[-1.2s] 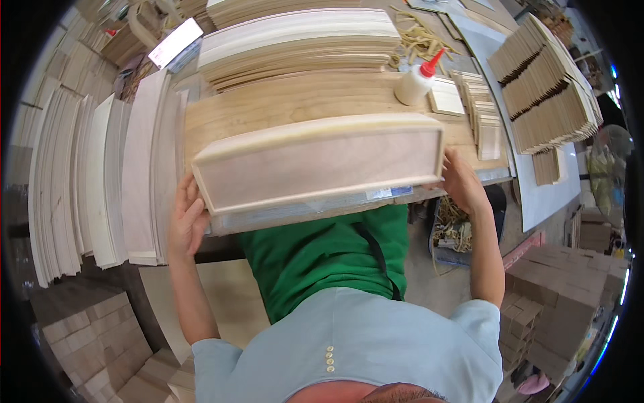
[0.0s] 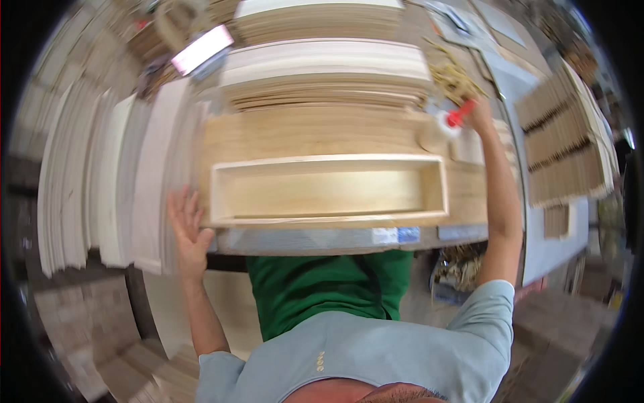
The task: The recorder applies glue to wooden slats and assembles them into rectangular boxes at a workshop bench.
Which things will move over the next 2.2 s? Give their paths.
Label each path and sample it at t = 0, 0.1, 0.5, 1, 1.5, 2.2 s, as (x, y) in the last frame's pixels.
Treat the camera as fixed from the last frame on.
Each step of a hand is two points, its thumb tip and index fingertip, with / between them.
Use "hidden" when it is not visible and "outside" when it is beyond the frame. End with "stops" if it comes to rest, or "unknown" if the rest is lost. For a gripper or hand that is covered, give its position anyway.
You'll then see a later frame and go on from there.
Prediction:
tan rubber band: hidden hidden (470, 81) (512, 61) (366, 240) (319, 165)
left hand: (213, 231)/(171, 191) (212, 246)/(169, 209) (215, 273)/(192, 245) (202, 271)/(193, 252) (333, 246)/(341, 207) (219, 180)/(220, 155)
right hand: (463, 101)/(461, 96) (464, 103)/(462, 100) (469, 78)/(467, 80) (527, 56)/(520, 56) (388, 235)/(379, 221) (452, 164)/(445, 146)

